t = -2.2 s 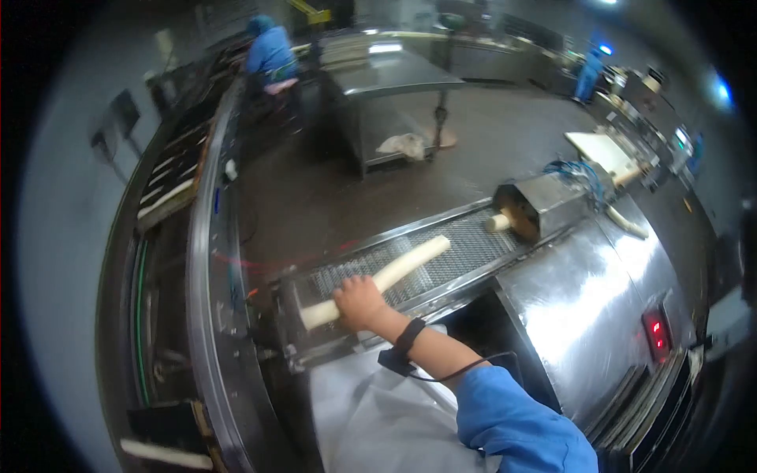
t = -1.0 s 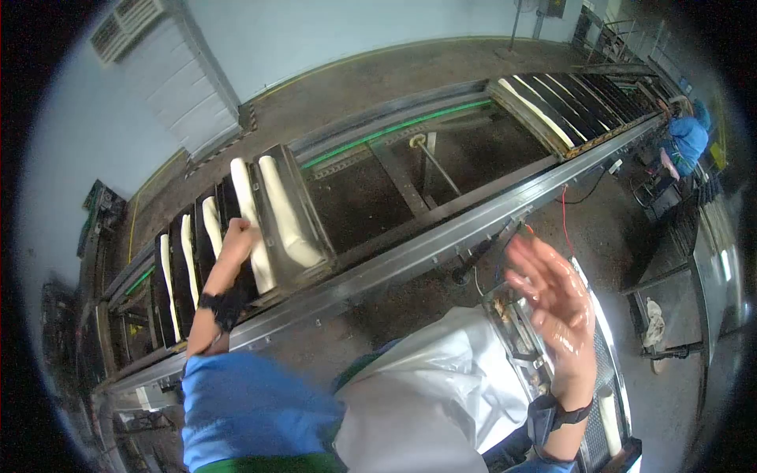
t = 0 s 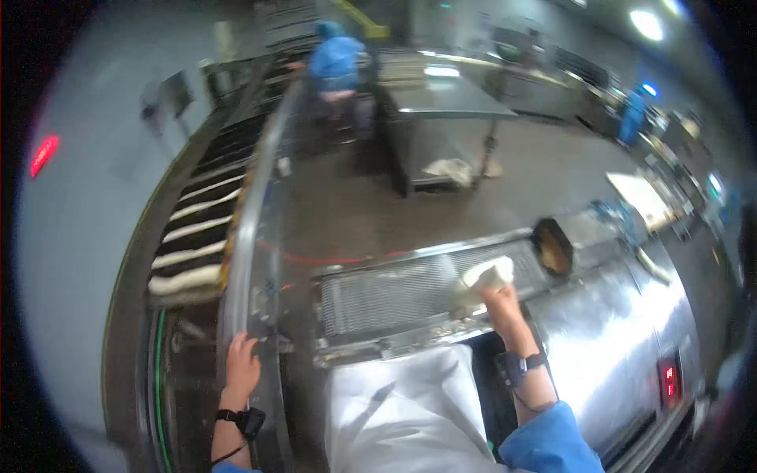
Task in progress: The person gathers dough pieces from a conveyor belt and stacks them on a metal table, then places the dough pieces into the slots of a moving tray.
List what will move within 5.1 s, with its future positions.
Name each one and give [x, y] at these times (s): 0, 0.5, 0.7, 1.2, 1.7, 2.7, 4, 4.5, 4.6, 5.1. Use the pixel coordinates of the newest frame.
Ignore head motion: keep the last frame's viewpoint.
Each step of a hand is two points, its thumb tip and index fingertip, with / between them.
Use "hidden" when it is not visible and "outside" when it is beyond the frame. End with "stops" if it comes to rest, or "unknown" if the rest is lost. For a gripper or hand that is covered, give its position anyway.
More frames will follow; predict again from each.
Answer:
long dough roll: [486, 276] [638, 327] [638, 327] [638, 327] [638, 327] [638, 327] [156, 349] [157, 413] stops
long dough roll: hidden [560, 247] [560, 247] [560, 247] [560, 247] [604, 344] [167, 275] [164, 369] [164, 369] [164, 409]
long dough roll: hidden hidden hidden hidden hidden [540, 251] [540, 251] [490, 261] [482, 263] [439, 288]
left hand: [255, 358]/[255, 343] [245, 314]/[244, 300] [244, 312]/[244, 298] [245, 309]/[243, 297] [245, 311]/[243, 300] [246, 312]/[244, 302] [246, 352]/[245, 341] [250, 354]/[250, 347] [249, 357]/[249, 350] [186, 410]/[171, 396]
right hand: [480, 293]/[481, 282] [581, 374]/[587, 370] [566, 360]/[583, 350] [558, 332]/[578, 321] [504, 290]/[515, 269] [615, 386]/[630, 383] [166, 313]/[154, 276] [420, 297]/[420, 277] [417, 305]/[415, 282] [399, 322]/[382, 302]

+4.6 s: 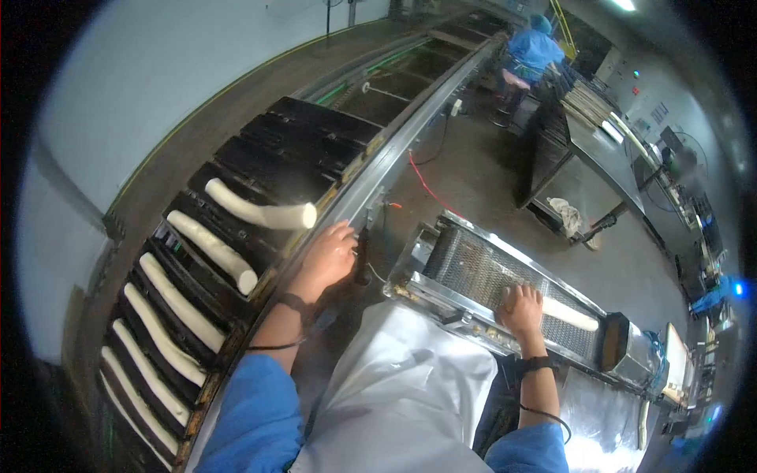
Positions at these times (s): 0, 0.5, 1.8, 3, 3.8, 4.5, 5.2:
long dough roll: [213, 250] [213, 250] [145, 344] [198, 263] [186, 268] [164, 319] hidden
long dough roll: [258, 212] [231, 249] [241, 239] [241, 239] [241, 239] [241, 239] hidden
long dough roll: [563, 311] [531, 307] [462, 240] [268, 209] stops
long dough roll: hidden [604, 336] [604, 336] [528, 299] [279, 168] stops
long dough roll: hidden hidden hidden [602, 332] [602, 332] [580, 334] [619, 377]
left hand: [350, 251]/[353, 245] [261, 264]/[251, 241] [196, 358]/[174, 354] [256, 267]/[222, 263] [238, 280]/[212, 266] [201, 332]/[191, 324] [189, 264]/[164, 256]
right hand: [505, 306]/[517, 288] [490, 310]/[492, 286] [465, 262]/[470, 245] [490, 283]/[496, 277] [516, 285]/[520, 258] [543, 327]/[546, 316] [658, 395]/[664, 391]

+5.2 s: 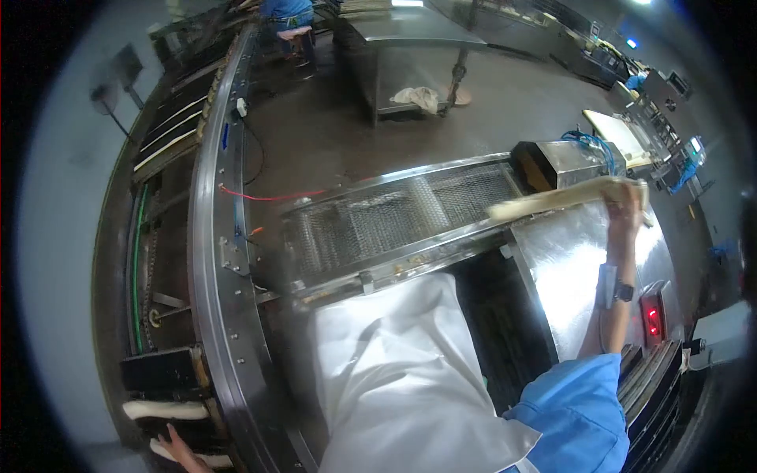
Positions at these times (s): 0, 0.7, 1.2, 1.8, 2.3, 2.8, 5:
long dough roll: [568, 196] [634, 226] stops
long dough roll: hidden [516, 181] [510, 179] [488, 187] [525, 166] [641, 205] [641, 205]
left hand: [167, 420]/[154, 431] [174, 408]/[152, 415] [186, 367]/[160, 370] unknown
right hand: [625, 186]/[628, 178] [504, 209]/[503, 193] [486, 199]/[482, 187] [450, 205]/[448, 197] [578, 153]/[571, 147] [572, 161]/[577, 139] unknown

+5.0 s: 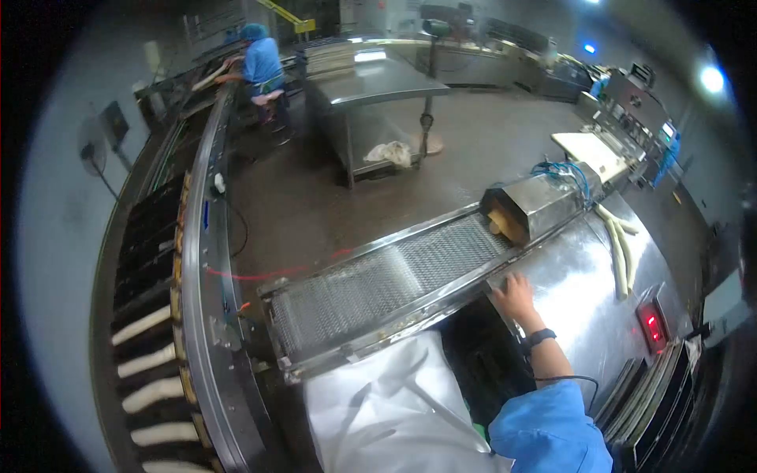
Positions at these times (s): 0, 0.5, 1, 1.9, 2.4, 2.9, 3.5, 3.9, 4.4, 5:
long dough roll: [494, 225] [494, 225] [494, 225] [420, 233] [405, 248] [506, 287] [581, 300] stops
long dough roll: hidden hidden hidden hidden hidden [481, 227] [481, 227] [446, 229] [412, 237] [542, 288]

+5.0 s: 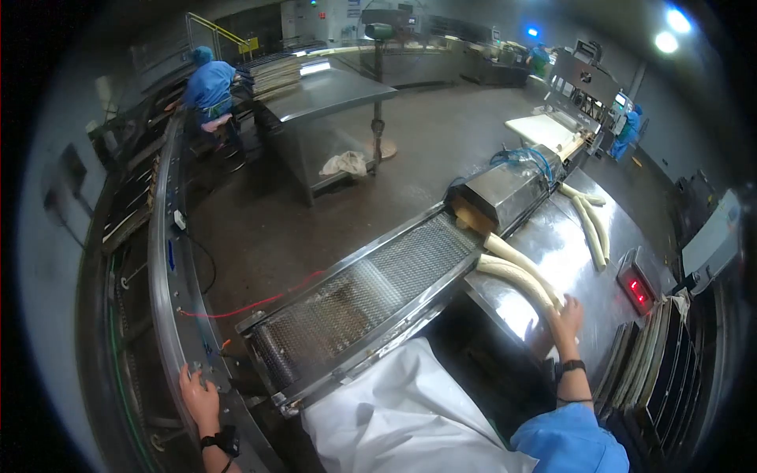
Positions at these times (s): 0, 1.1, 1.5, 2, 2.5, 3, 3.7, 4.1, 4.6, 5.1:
long dough roll: [522, 279] [549, 303] [534, 266] stops
long dough roll: hidden [437, 242] [437, 242] [411, 261] [493, 284] [533, 290] [522, 279] stops
long dough roll: hidden hidden hidden hidden hidden [455, 234] [455, 234] [455, 234] [455, 234] [403, 280]
left hand: [206, 385]/[199, 375] [205, 387]/[198, 379] [204, 387]/[198, 379] [205, 386]/[199, 378] [205, 387]/[199, 378] [204, 385]/[198, 379] [206, 386]/[200, 380] [206, 386]/[201, 381] [210, 388]/[203, 382] [299, 333]/[287, 320]
right hand: [553, 306]/[563, 299] [522, 288]/[539, 271] [462, 277]/[476, 256] [367, 297]/[361, 290] [540, 302]/[555, 300] [572, 327]/[592, 334] [540, 328]/[559, 291] [547, 323]/[566, 300] [543, 338]/[560, 307] [544, 331]/[559, 300]

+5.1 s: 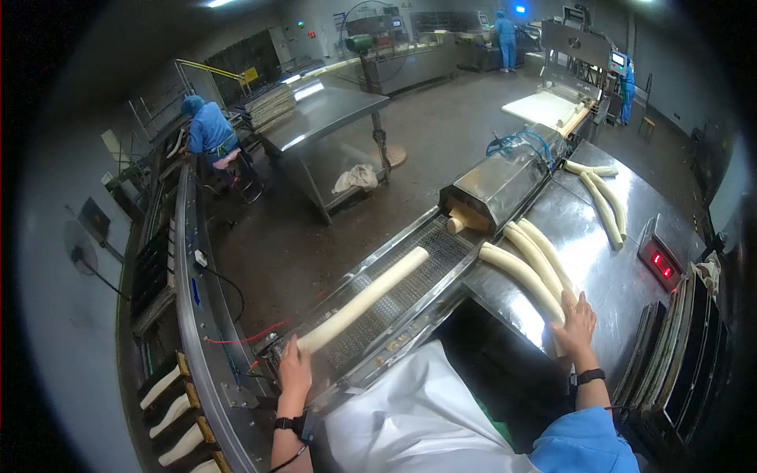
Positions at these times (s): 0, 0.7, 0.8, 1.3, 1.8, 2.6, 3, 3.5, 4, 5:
long dough roll: [538, 259] [538, 259] [538, 259] [538, 259] [538, 259] [538, 259] [538, 259] [538, 259] [527, 270] [184, 452]
long dough roll: [528, 277] [528, 277] [528, 277] [528, 277] [528, 277] [528, 277] [528, 277] [528, 277] [514, 284] [185, 465]
long dough roll: [363, 300] [329, 350] [327, 353] [304, 371] [212, 375] [158, 448] [158, 448] [158, 448] outside outside
long dough roll: [454, 225] [454, 225] [454, 225] [454, 225] [454, 225] [352, 309] [348, 342] [226, 384] outside outside
left hand: [303, 351]/[293, 340] [328, 381]/[313, 365] [320, 389]/[304, 375] [299, 412]/[283, 402] [238, 388]/[251, 378] [312, 346]/[296, 333] [348, 361]/[338, 343] [219, 406]/[223, 398] outside outside
right hand: [553, 327]/[567, 292] [555, 320]/[570, 286] [555, 320]/[570, 287] [553, 320]/[567, 286] [557, 315]/[567, 283] [554, 315]/[562, 287] [551, 320]/[554, 290] [542, 324]/[548, 300] [527, 319]/[531, 295] [236, 388]/[215, 368]

